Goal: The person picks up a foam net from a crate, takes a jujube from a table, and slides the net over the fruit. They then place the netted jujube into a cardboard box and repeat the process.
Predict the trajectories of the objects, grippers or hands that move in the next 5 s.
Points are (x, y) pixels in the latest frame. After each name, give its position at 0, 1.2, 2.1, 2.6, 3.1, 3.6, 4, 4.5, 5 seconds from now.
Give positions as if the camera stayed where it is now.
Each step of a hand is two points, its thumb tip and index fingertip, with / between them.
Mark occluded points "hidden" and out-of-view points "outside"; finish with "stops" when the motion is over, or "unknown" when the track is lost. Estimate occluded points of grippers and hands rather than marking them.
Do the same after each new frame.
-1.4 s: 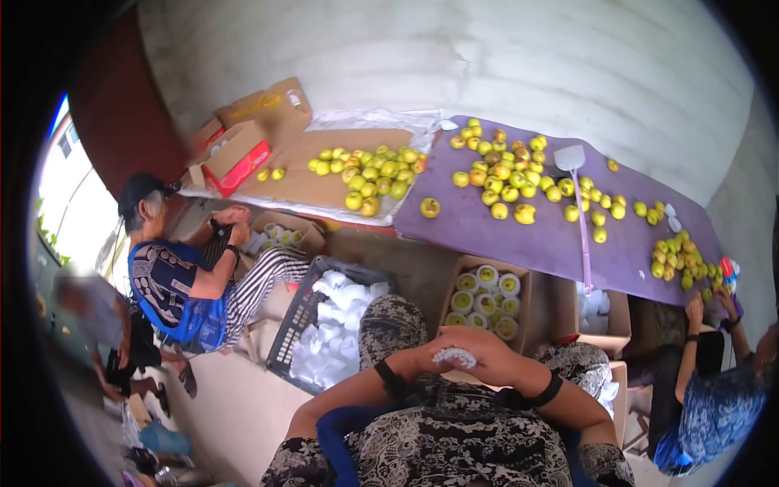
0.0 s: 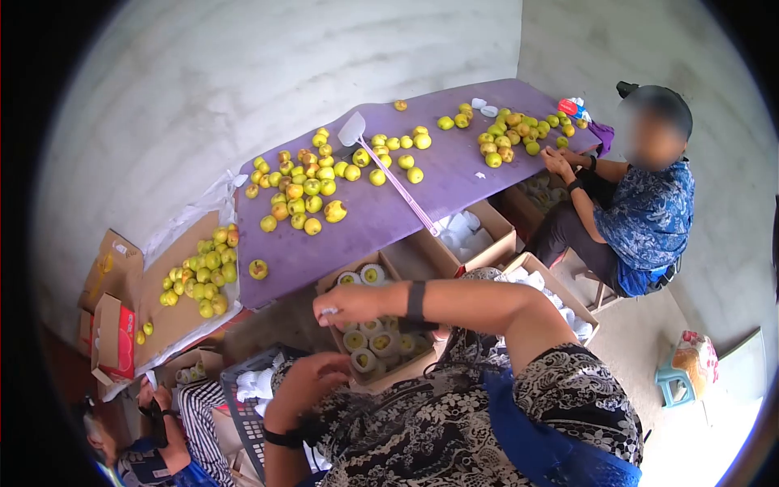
white foam net sleeve: (329, 313) hidden hidden (333, 335) (317, 300) (318, 305) (317, 324) (304, 332) (291, 345)
left hand: (344, 381)/(349, 362) (474, 375)/(491, 363) (467, 390)/(493, 369) (351, 341)/(348, 328) (313, 336)/(292, 299) (314, 337)/(303, 309) (314, 341)/(306, 322) (296, 344)/(289, 339) (282, 356)/(277, 347)
right hand: (320, 324)/(320, 320) (319, 350)/(316, 341) (317, 371)/(316, 368) (313, 326)/(310, 327) (321, 265)/(304, 258) (323, 267)/(319, 262) (325, 295)/(322, 285) (315, 310)/(308, 300) (314, 326)/(297, 312)

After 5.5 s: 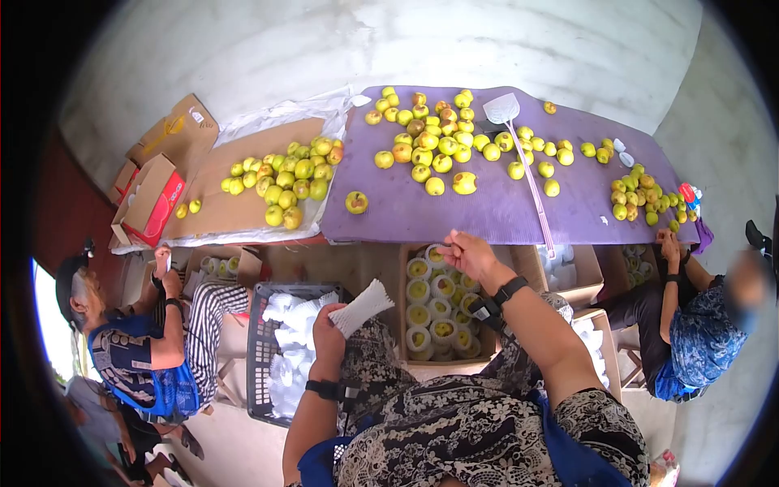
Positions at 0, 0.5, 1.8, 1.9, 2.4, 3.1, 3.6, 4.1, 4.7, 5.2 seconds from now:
white foam net sleeve: (362, 308) (363, 305) (363, 303) (362, 302) (375, 303) (400, 305) (415, 299) (411, 287) (408, 287) (420, 281)
yellow-green jujube: hidden hidden (437, 188) (435, 219) (405, 319) (423, 322) (434, 312) (426, 304) (419, 304) (432, 292)
left hand: (347, 318)/(346, 308) (352, 311)/(345, 304) (351, 311)/(349, 302) (350, 310)/(349, 298) (410, 306)/(401, 297) (400, 308)/(403, 304) (427, 317)/(426, 304) (391, 298)/(433, 281) (385, 296)/(422, 283) (402, 300)/(434, 276)
right hand: (452, 233)/(447, 238) (458, 159)/(459, 156) (465, 179)/(424, 167) (454, 219)/(427, 195) (421, 344)/(405, 298) (436, 343)/(421, 302) (436, 334)/(434, 287) (428, 330)/(435, 284) (435, 319)/(437, 289) (436, 313)/(448, 276)

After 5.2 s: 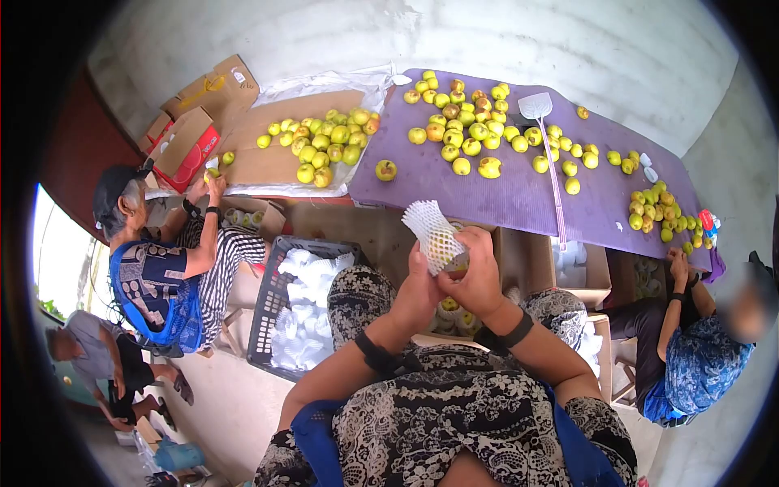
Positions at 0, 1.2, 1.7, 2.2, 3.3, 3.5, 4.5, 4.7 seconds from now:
white foam net sleeve: (433, 236) (431, 265) (431, 263) (434, 271) (433, 274) (431, 277) (446, 248) (478, 264)
yellow-green jujube: (443, 248) (429, 273) (428, 272) (440, 275) (442, 276) (437, 280) (447, 250) (478, 265)
left hand: (414, 249)/(447, 235) (444, 292)/(422, 245) (438, 290)/(427, 245) (452, 292)/(424, 233) (449, 300)/(423, 244) (446, 300)/(422, 245) (423, 281)/(417, 239) (376, 287)/(373, 263)
right hand: (444, 270)/(459, 234) (461, 254)/(448, 255) (461, 265)/(442, 259) (451, 293)/(432, 258) (446, 298)/(431, 262) (444, 302)/(422, 263) (455, 265)/(448, 232) (478, 267)/(483, 253)

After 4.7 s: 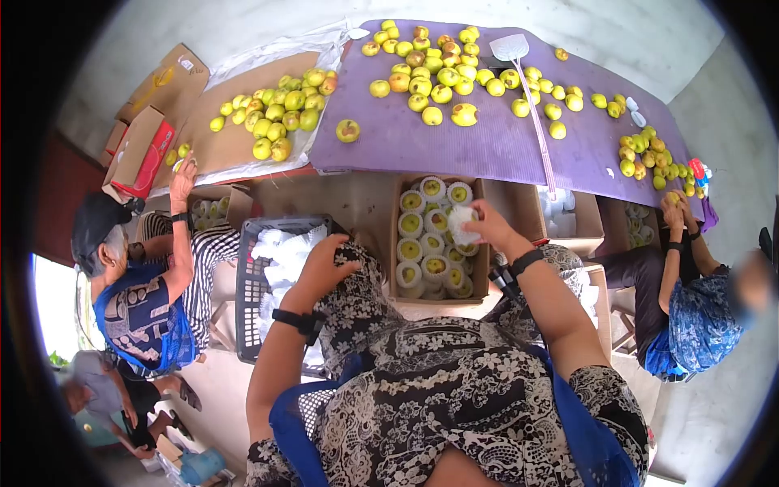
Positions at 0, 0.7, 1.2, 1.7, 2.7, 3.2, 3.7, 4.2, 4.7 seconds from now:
white foam net sleeve: hidden hidden hidden hidden (270, 328) (288, 282) (358, 265) (385, 270) (398, 272)
left hand: (355, 267)/(348, 240) (350, 252)/(353, 237) (346, 257)/(348, 238) (294, 324)/(293, 329) (271, 325)/(269, 322) (286, 291)/(263, 285) (358, 275)/(340, 249) (373, 283)/(365, 266) (394, 279)/(392, 267)
right hand: (463, 227)/(466, 210) (456, 222)/(458, 207) (450, 235)/(454, 212) (495, 202)/(491, 200) (449, 231)/(447, 234) (336, 309)/(320, 273) (377, 278)/(381, 239) (402, 264)/(391, 256) (405, 264)/(400, 245)

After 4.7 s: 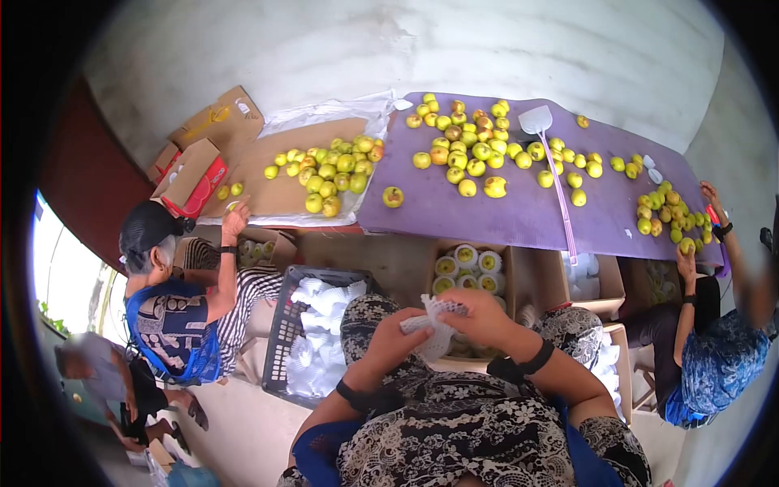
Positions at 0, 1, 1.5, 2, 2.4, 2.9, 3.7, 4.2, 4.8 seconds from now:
white foam net sleeve: (433, 325) (436, 322) (461, 328) (461, 348) (482, 330) (491, 320) (475, 324) (473, 318) (457, 309)
left hand: (430, 331)/(428, 321) (445, 333)/(441, 305) (463, 349)/(469, 319) (465, 360)/(474, 347) (480, 361)/(488, 346) (483, 357)/(486, 343) (463, 350)/(471, 339) (461, 339)/(466, 332) (426, 320)/(434, 304)
right hand: (440, 318)/(438, 301) (459, 328)/(454, 295) (453, 334)/(441, 305) (455, 369)/(443, 351) (459, 349)/(460, 358) (493, 311)/(485, 341) (477, 319)/(466, 323) (480, 308)/(471, 318) (480, 300)/(477, 290)

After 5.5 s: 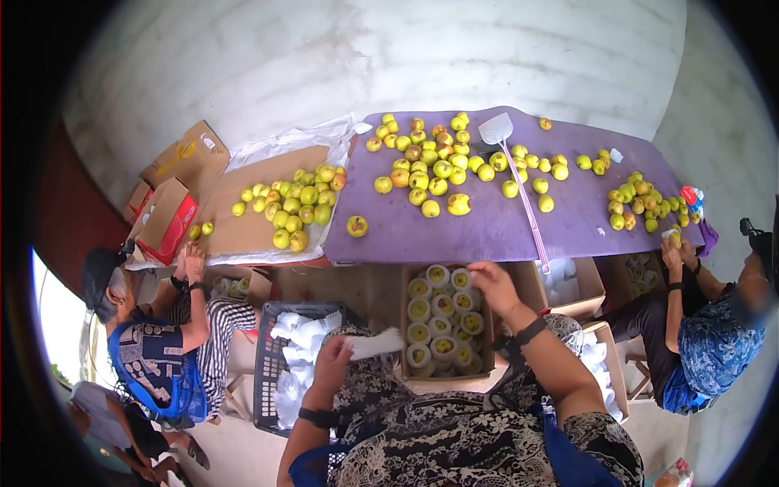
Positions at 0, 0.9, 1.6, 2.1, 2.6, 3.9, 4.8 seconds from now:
white foam net sleeve: (374, 345) (354, 335) (354, 336) (355, 336) (354, 337) (355, 338) (411, 311)
fly swatter with pink handle: (521, 186) (519, 182) (543, 155) (647, 107) (487, 176) (564, 192) (551, 200)
left hand: (348, 348)/(352, 342) (331, 345)/(334, 337) (332, 346)/(335, 338) (332, 344)/(336, 340) (332, 345)/(337, 340) (337, 350)/(335, 339) (403, 325)/(395, 320)
right hand: (471, 276)/(469, 270) (538, 246)/(540, 233) (536, 239)/(543, 228) (594, 208)/(613, 192) (520, 261)/(522, 244) (564, 257)/(571, 237) (427, 324)/(429, 310)

